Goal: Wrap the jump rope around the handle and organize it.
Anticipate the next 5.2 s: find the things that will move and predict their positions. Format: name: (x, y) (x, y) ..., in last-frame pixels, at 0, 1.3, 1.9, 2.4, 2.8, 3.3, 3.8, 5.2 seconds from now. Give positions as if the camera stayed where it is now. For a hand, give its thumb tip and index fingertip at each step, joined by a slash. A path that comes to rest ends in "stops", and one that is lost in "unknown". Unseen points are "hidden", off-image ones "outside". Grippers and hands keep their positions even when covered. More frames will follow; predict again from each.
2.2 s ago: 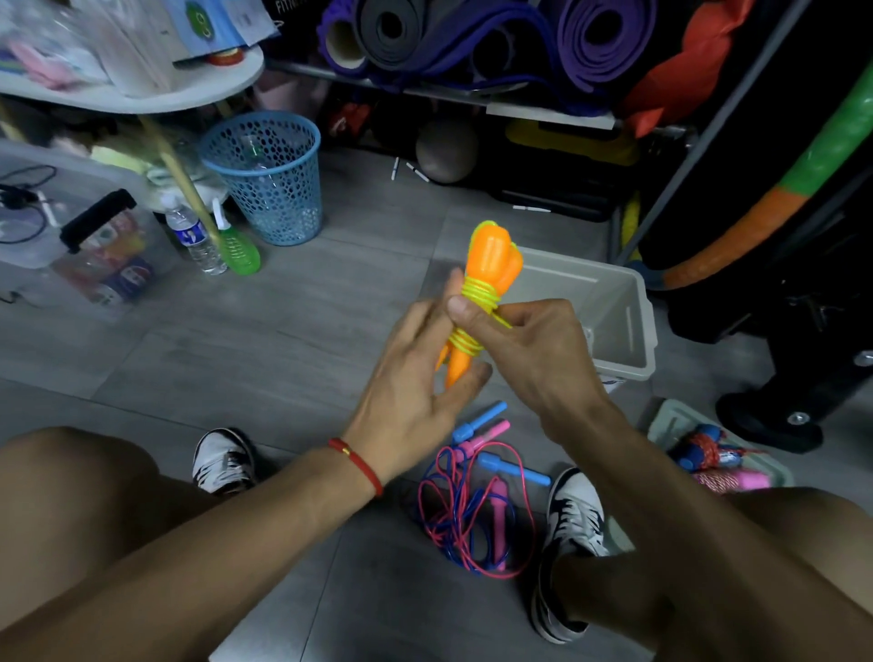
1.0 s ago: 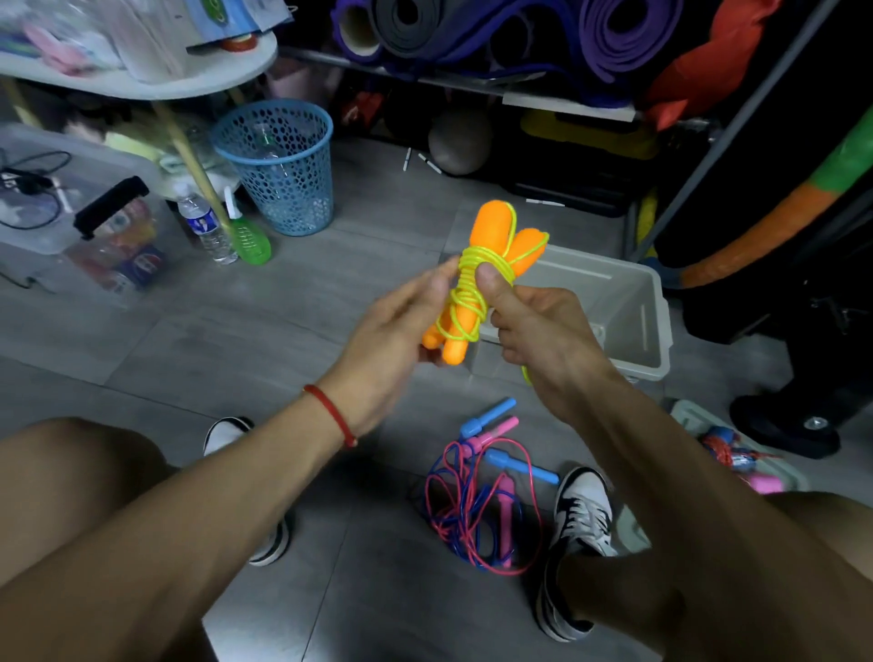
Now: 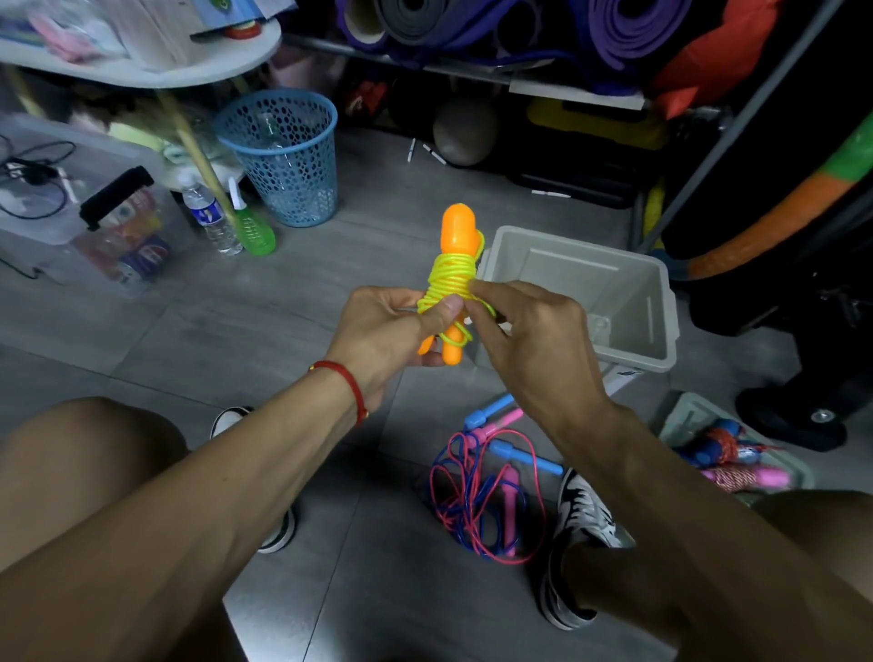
orange-handled jump rope with yellow cord: (452, 281) (444, 292) (442, 299) (457, 294) (457, 304) (451, 307) (448, 292) (439, 277)
left hand: (456, 301)/(454, 312) (456, 334)/(431, 310) (452, 320)/(451, 305) (454, 308)/(449, 305) (457, 308)/(450, 298) (451, 299)/(444, 305) (445, 294)/(437, 281) (460, 295)/(448, 285)
right hand: (474, 294)/(469, 290) (487, 331)/(480, 313) (465, 319)/(459, 309) (477, 294)/(461, 298) (470, 308)/(467, 317) (467, 311)/(462, 309) (464, 303)/(463, 291) (479, 321)/(474, 310)

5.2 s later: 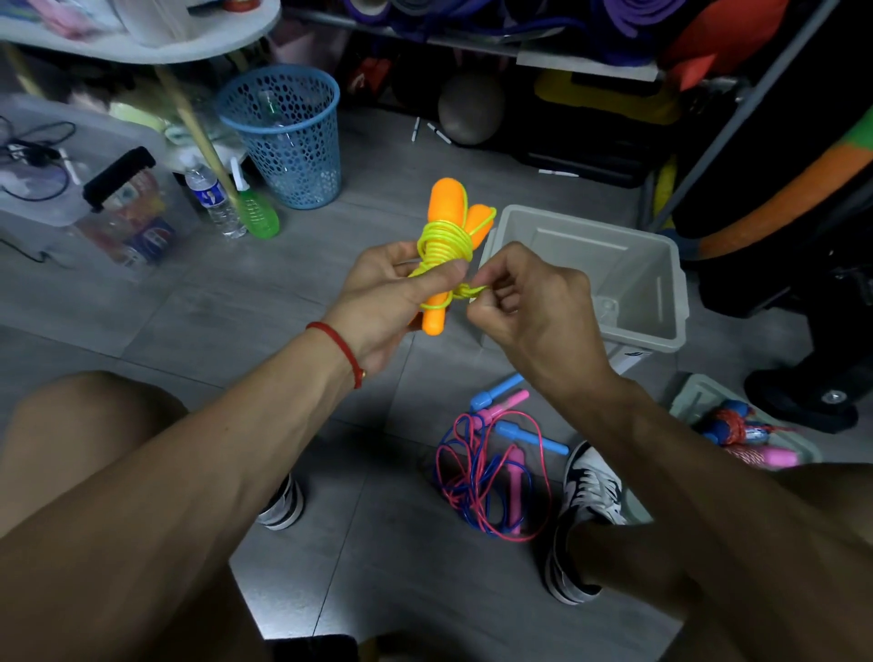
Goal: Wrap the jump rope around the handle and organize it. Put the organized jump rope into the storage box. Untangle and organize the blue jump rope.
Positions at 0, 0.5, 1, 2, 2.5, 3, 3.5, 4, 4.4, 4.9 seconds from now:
orange-handled jump rope with yellow cord: (445, 251) (425, 237) (423, 239) (480, 246) (564, 256) (831, 389) (771, 524) (750, 525) stops
left hand: (466, 269)/(454, 260) (433, 244)/(440, 253) (411, 235)/(436, 251) (448, 254)/(468, 256) (546, 265)/(544, 254) (760, 367)/(767, 347) (711, 418)/(721, 412) (636, 388)/(649, 373) (461, 383)/(470, 352) (418, 379)/(431, 369)
right hand: (486, 295)/(481, 284) (479, 305)/(475, 295) (447, 303)/(454, 315) (444, 316)/(479, 316) (570, 247)/(568, 245) (836, 380)/(831, 382) (773, 530)/(777, 533) (771, 457)/(770, 450) (609, 370)/(603, 363) (487, 409)/(481, 412)

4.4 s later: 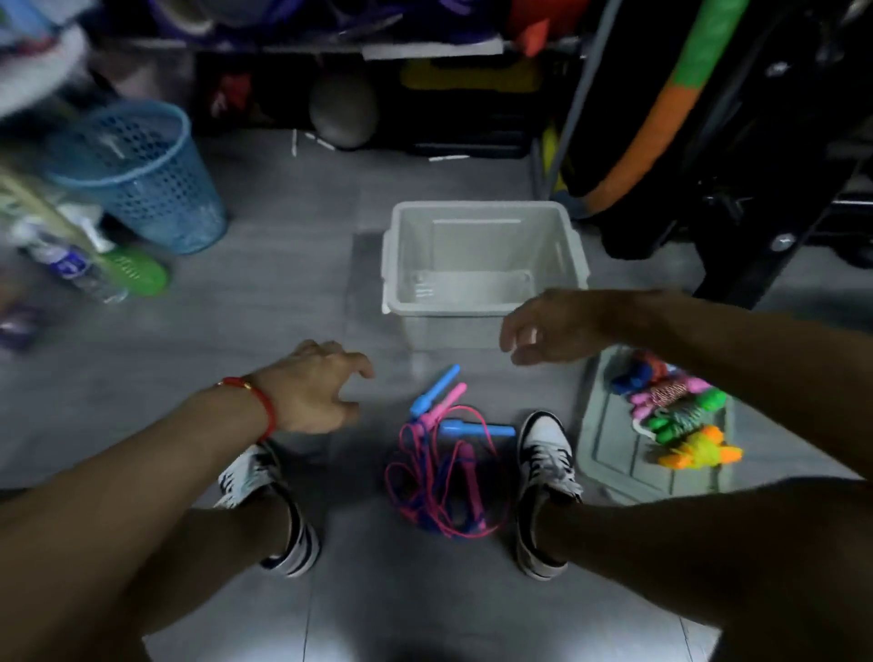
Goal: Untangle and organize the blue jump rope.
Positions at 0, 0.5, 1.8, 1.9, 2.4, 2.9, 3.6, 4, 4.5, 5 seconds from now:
blue jump rope: (445, 453) (440, 447) (299, 319) (291, 331) (292, 322) (314, 310) (306, 315) (340, 361) (346, 360) (346, 379)
pink jump rope: (445, 471) (445, 471) (445, 471) (445, 471) (405, 420) (426, 413) (415, 413) (408, 399) (407, 380) (392, 370)
left hand: (367, 410)/(375, 372) (325, 417)/(346, 397) (188, 300)/(191, 311) (161, 348)/(165, 354) (290, 381)/(284, 312) (195, 331)/(205, 341) (186, 278)/(199, 299) (328, 369)/(322, 314) (268, 295)/(278, 315) (363, 333)/(320, 338)
right hand: (514, 354)/(509, 348) (429, 413)/(425, 417) (406, 365)/(421, 380) (411, 342)/(418, 359) (280, 323)/(300, 337) (428, 330)/(424, 336) (395, 366)/(409, 362) (337, 342)/(357, 358) (384, 359)/(355, 338) (348, 310)/(351, 294)

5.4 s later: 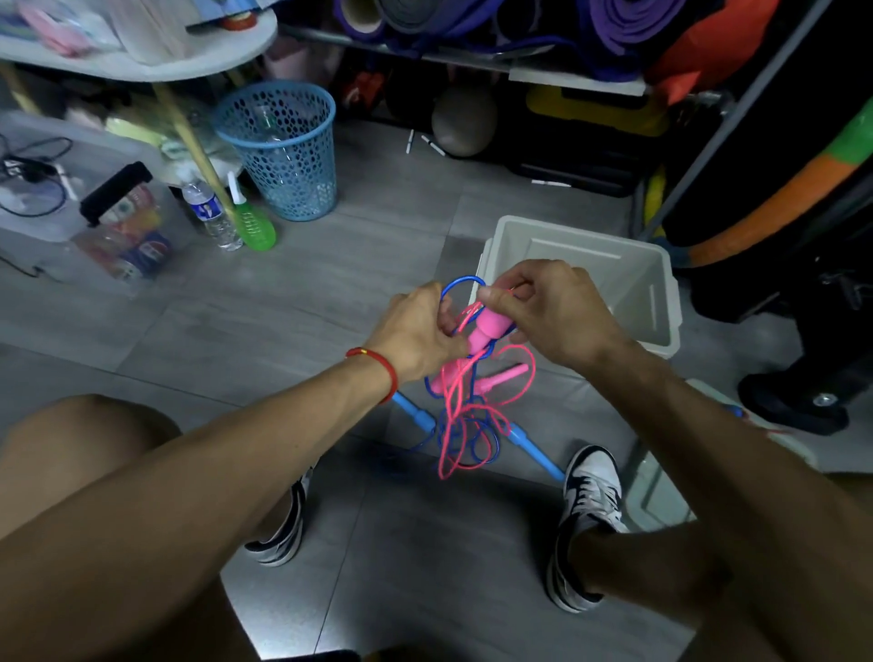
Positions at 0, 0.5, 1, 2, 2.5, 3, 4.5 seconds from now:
blue jump rope: (457, 369) (460, 360) (454, 356) (451, 360) (463, 349) (458, 346) (463, 352)
pink jump rope: (477, 373) (472, 356) (461, 367) (463, 360) (476, 342) (499, 353) (479, 393)
left hand: (464, 339)/(445, 319) (449, 321)/(434, 309) (454, 325)/(429, 314) (453, 323)/(439, 308) (460, 351)/(443, 327) (450, 268)/(414, 295) (451, 301)/(446, 316)
right hand: (480, 291)/(494, 302) (483, 299)/(478, 283) (490, 327)/(478, 304) (465, 312)/(484, 290) (510, 268)/(509, 269) (533, 276)/(546, 301) (469, 324)/(469, 325)

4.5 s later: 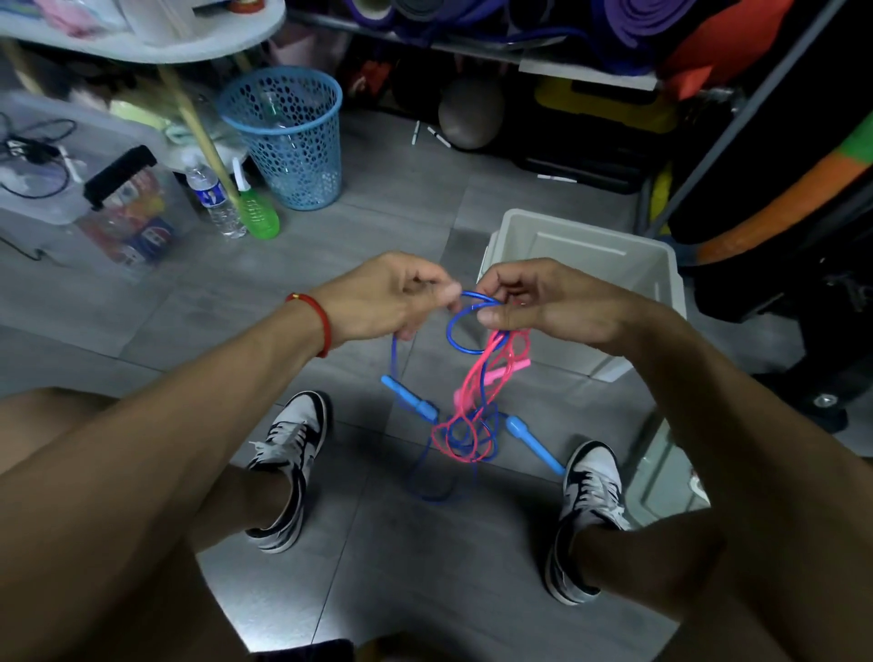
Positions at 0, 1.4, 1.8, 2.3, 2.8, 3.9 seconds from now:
blue jump rope: (471, 341) (426, 247) (462, 325) (448, 332) (453, 286) (439, 299)
pink jump rope: (487, 382) (535, 405) (527, 426) stops
left hand: (461, 290)/(455, 305) (282, 247)/(276, 238) (441, 282)/(434, 307) (413, 319)/(413, 265) (317, 253)/(323, 250) (401, 250)/(406, 243)
right hand: (478, 313)/(478, 314) (552, 263)/(535, 267) (498, 325)/(519, 328) (514, 294)/(514, 305) (609, 356)/(606, 363) (572, 328)/(565, 335)

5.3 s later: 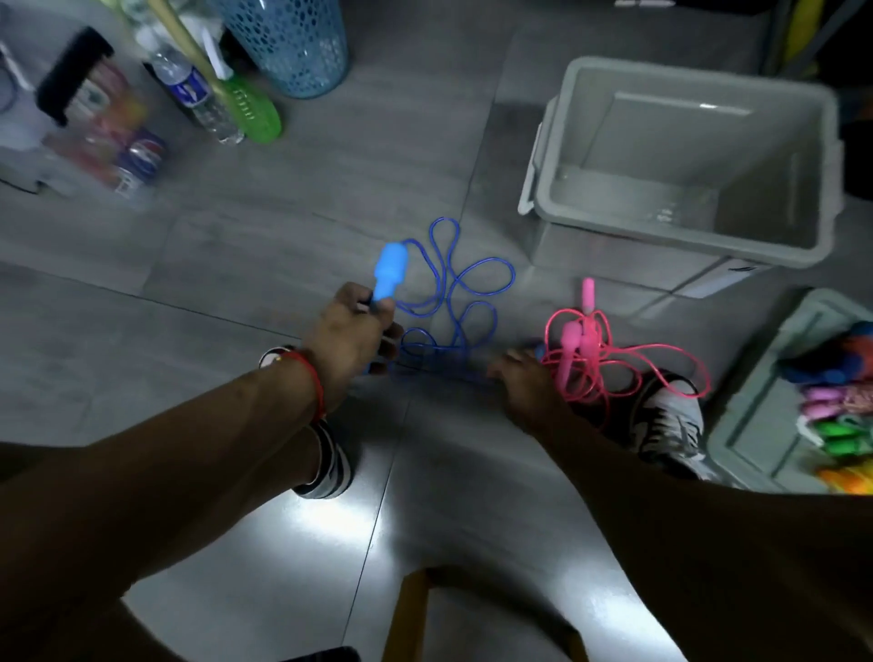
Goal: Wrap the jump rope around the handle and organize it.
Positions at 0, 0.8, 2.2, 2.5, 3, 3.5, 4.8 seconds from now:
blue jump rope: (443, 307) (572, 306) (439, 57) (425, 42) (413, 109) (552, 387) (470, 348)
left hand: (389, 298)/(386, 300) (590, 348)/(587, 319) (481, 119)/(518, 125) (471, 114)/(505, 117) (427, 171)/(451, 147) (481, 394)/(507, 382) (411, 350)/(424, 339)
right hand: (503, 386)/(496, 379) (689, 148)/(713, 134) (536, 147)/(512, 220) (502, 166)/(513, 260) (580, 232)/(609, 230) (522, 309)/(542, 265) (561, 395)/(571, 382)

